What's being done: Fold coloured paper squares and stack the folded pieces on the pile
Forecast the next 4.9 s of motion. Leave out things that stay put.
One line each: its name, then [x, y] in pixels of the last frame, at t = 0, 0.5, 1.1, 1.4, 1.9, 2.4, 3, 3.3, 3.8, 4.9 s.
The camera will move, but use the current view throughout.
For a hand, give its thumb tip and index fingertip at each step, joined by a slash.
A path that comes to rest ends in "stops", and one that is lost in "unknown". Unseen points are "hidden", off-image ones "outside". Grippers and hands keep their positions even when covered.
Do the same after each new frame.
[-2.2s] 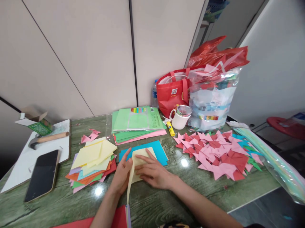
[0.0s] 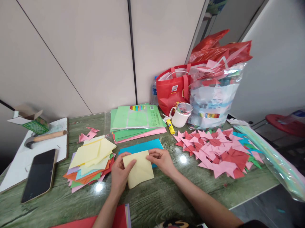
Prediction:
pale yellow paper sheet: [139, 168] [140, 169] [140, 169] [140, 169] [141, 169] [143, 164] [144, 163] [143, 165] [142, 167] [145, 160]
left hand: [135, 161]/[130, 154] [136, 161]/[130, 153] [136, 161]/[131, 155] [137, 161]/[131, 155] [137, 161]/[132, 155] [140, 165]/[139, 158] [135, 160]/[137, 159] [133, 160]/[134, 165] [130, 158]/[133, 161] [138, 162]/[142, 162]
right hand: [146, 157]/[147, 155] [147, 157]/[147, 155] [147, 157]/[147, 155] [147, 157]/[148, 157] [148, 157]/[148, 157] [150, 152]/[151, 153] [152, 152]/[153, 153] [151, 152]/[152, 154] [150, 154]/[151, 155] [153, 149]/[153, 150]

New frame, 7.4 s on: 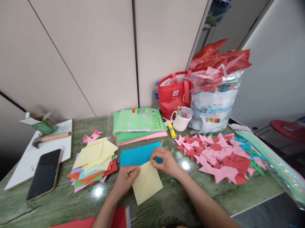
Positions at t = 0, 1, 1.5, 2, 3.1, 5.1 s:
pale yellow paper sheet: [147, 182] [151, 173] [151, 174] [118, 142] [98, 152] [98, 152]
blue paper sheet: [140, 156] [140, 156] [140, 156] [140, 156] [140, 156] [132, 169]
left hand: [141, 168]/[137, 180] [136, 166]/[140, 172] [136, 161]/[137, 164] [116, 155]/[118, 158] [117, 156]/[121, 155] [132, 163]/[135, 160]
right hand: [152, 161]/[153, 163] [151, 157]/[152, 159] [153, 155]/[154, 157] [153, 153]/[150, 151] [145, 177]/[142, 166] [141, 182]/[137, 178]

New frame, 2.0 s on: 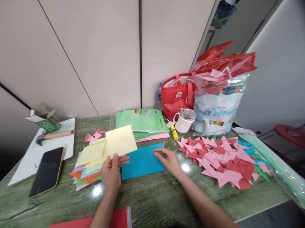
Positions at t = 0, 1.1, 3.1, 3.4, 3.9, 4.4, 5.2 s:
pale yellow paper sheet: [121, 141] [101, 151] stops
blue paper sheet: [143, 161] [143, 161] [137, 169] [142, 179] [143, 174] [144, 172] [144, 170]
left hand: [119, 154]/[121, 157] [120, 156]/[123, 155] [135, 163]/[137, 160] [136, 161]/[137, 152] [132, 159]/[134, 159] [136, 160]/[134, 154] [138, 163]/[134, 155]
right hand: [155, 154]/[153, 152] [147, 178]/[143, 166] [143, 182]/[139, 178] [143, 184]/[138, 178] [152, 165]/[148, 164] [148, 163]/[151, 154] [149, 161]/[151, 159]

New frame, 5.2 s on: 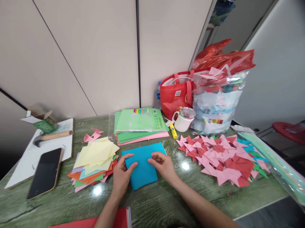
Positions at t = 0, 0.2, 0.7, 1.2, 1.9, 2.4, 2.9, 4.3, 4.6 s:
blue paper sheet: [142, 171] [143, 171] [143, 171] [143, 171] [144, 171] [145, 166] stops
left hand: [137, 163]/[133, 155] [137, 163]/[133, 156] [138, 163]/[134, 157] [138, 163]/[134, 157] [138, 163]/[133, 153] [140, 165]/[139, 166] [136, 162]/[131, 171] [130, 159]/[132, 165] [131, 159]/[130, 169]
right hand: [148, 160]/[151, 159] [150, 159]/[150, 157] [150, 159]/[150, 157] [150, 158]/[150, 159] [150, 159]/[152, 160] [153, 155]/[155, 157] stops

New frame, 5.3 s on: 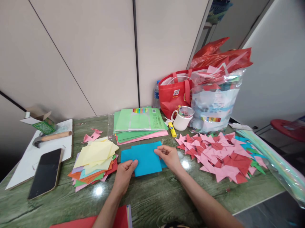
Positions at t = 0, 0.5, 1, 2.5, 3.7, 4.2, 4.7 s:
blue paper sheet: [146, 159] [147, 157] [147, 156] [142, 161] [141, 161] [141, 160] [140, 164]
left hand: [138, 161]/[132, 173] [141, 163]/[138, 169] [141, 163]/[140, 167] [138, 163]/[140, 160] [138, 162]/[138, 162] [132, 159]/[133, 161] [126, 157]/[127, 167]
right hand: [155, 150]/[157, 152] [156, 149]/[157, 150] [156, 150]/[157, 150] [151, 160]/[153, 158] [150, 160]/[154, 157] [149, 160]/[153, 159] [149, 162]/[152, 161]

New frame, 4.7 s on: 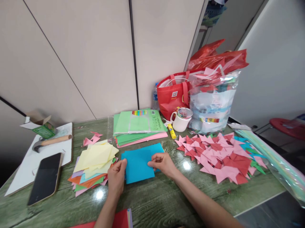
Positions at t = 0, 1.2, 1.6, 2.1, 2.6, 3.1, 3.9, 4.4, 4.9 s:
blue paper sheet: [140, 167] [143, 158] [142, 158] [143, 156] [100, 149] [100, 153] stops
blue paper sheet: [151, 149] [151, 149] [151, 149] [151, 149] [151, 149] [151, 149] [137, 159] [133, 161] [140, 164]
left hand: [126, 160]/[127, 170] [134, 165]/[127, 147] [134, 166]/[127, 149] [134, 162]/[135, 159] [102, 159]/[101, 169] [111, 158]/[115, 156] [133, 161]/[135, 155] [130, 159]/[124, 147] [138, 164]/[127, 148]
right hand: [149, 164]/[152, 163] [151, 157]/[154, 157] [151, 158]/[154, 157] [152, 157]/[155, 156] [145, 171]/[143, 158] [144, 178]/[141, 167] [145, 177]/[142, 177] [150, 160]/[148, 159] [146, 163]/[147, 158]

